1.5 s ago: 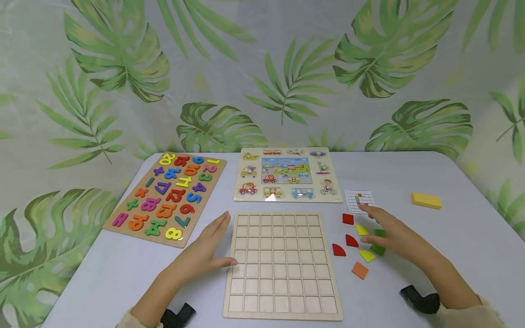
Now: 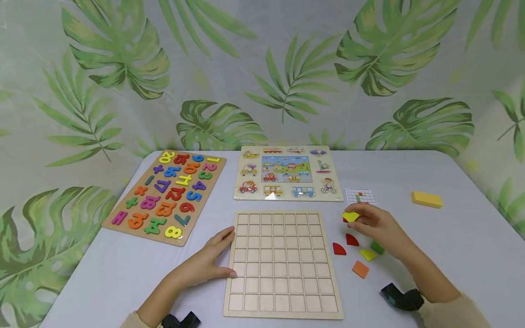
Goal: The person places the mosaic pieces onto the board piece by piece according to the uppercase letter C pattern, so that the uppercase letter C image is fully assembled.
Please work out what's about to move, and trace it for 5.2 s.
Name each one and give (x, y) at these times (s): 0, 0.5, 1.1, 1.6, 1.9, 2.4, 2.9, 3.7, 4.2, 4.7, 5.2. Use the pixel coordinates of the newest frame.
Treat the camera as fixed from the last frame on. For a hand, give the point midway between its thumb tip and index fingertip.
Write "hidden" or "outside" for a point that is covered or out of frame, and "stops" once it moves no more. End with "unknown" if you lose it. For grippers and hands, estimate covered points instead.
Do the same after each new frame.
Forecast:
yellow quarter-circle tile: (351, 217) (293, 211) (271, 223) (266, 229) stops
red square tile: (345, 220) (345, 220) (345, 220) (345, 220) (345, 220) (345, 220) (345, 220) (349, 220) (341, 214) (308, 210) (283, 223)
right hand: (349, 217) (294, 211) (272, 225) (269, 228) (270, 229) (281, 221) (335, 213) (350, 220) (342, 216) (310, 213) (286, 224)

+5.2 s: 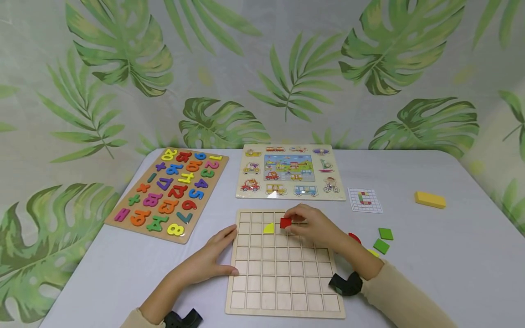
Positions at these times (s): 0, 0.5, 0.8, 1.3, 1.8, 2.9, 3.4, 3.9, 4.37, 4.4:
yellow quarter-circle tile: (374, 253) (374, 253) (374, 253) (374, 253) (374, 253) (366, 255) (358, 242) (314, 221) (296, 222) (296, 223)
right hand: (288, 223) (285, 228) (286, 227) (287, 226) (333, 221) (364, 257) (357, 244) (313, 223) (295, 223) (294, 223)

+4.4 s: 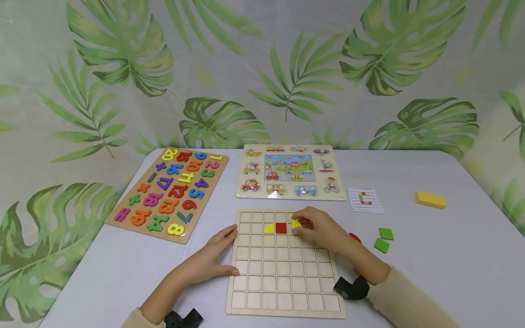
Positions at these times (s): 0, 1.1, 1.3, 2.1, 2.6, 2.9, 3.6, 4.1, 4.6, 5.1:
green square tile: (386, 233) (386, 233) (386, 233) (386, 233) (386, 226) (371, 217) (298, 216) (274, 235) (271, 240) (269, 239)
right hand: (295, 223) (311, 221) (335, 219) (388, 230) (387, 226) (373, 218) (301, 218) (277, 235) (275, 238) (273, 240)

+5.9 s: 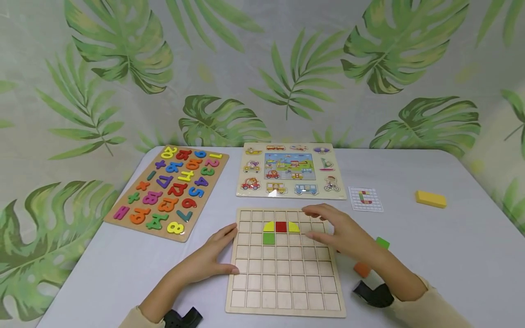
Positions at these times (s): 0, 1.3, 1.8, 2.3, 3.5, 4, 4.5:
green square tile: (383, 242) (381, 244) (363, 235) (311, 247) (271, 250) stops
right hand: (306, 222) (378, 243) (361, 236) (312, 248) (273, 251) (272, 254) (304, 241)

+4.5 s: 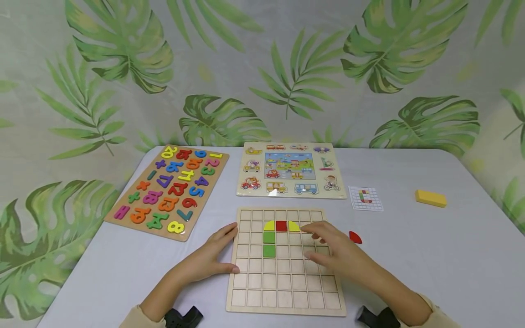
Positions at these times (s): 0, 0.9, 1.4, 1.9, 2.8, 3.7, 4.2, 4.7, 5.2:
red quarter-circle tile: (341, 246) (342, 244) (328, 242) (290, 252) (272, 263) stops
right hand: (304, 240) (338, 244) (325, 243) (292, 253) (274, 258) (274, 265) (306, 253) (355, 256) (360, 264)

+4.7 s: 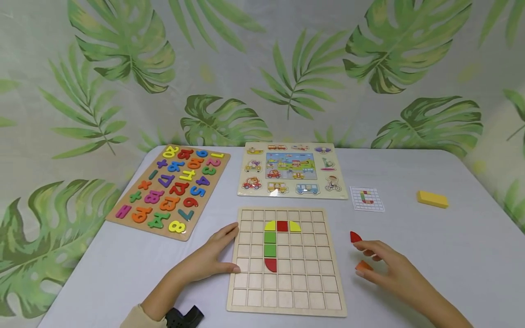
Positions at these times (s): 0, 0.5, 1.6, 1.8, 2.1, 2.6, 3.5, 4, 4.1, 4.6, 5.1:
orange square tile: (363, 266) (362, 268) (315, 261) (300, 264) (288, 266) stops
red quarter-circle tile: (355, 237) (355, 237) (355, 237) (355, 237) (355, 237) (355, 237) (355, 237) (355, 237) (355, 238) (335, 243) (306, 259)
right hand: (356, 257) (361, 265) (318, 262) (302, 264) (289, 266) (289, 265) (343, 235) (352, 238) (352, 238) (332, 242) (301, 260)

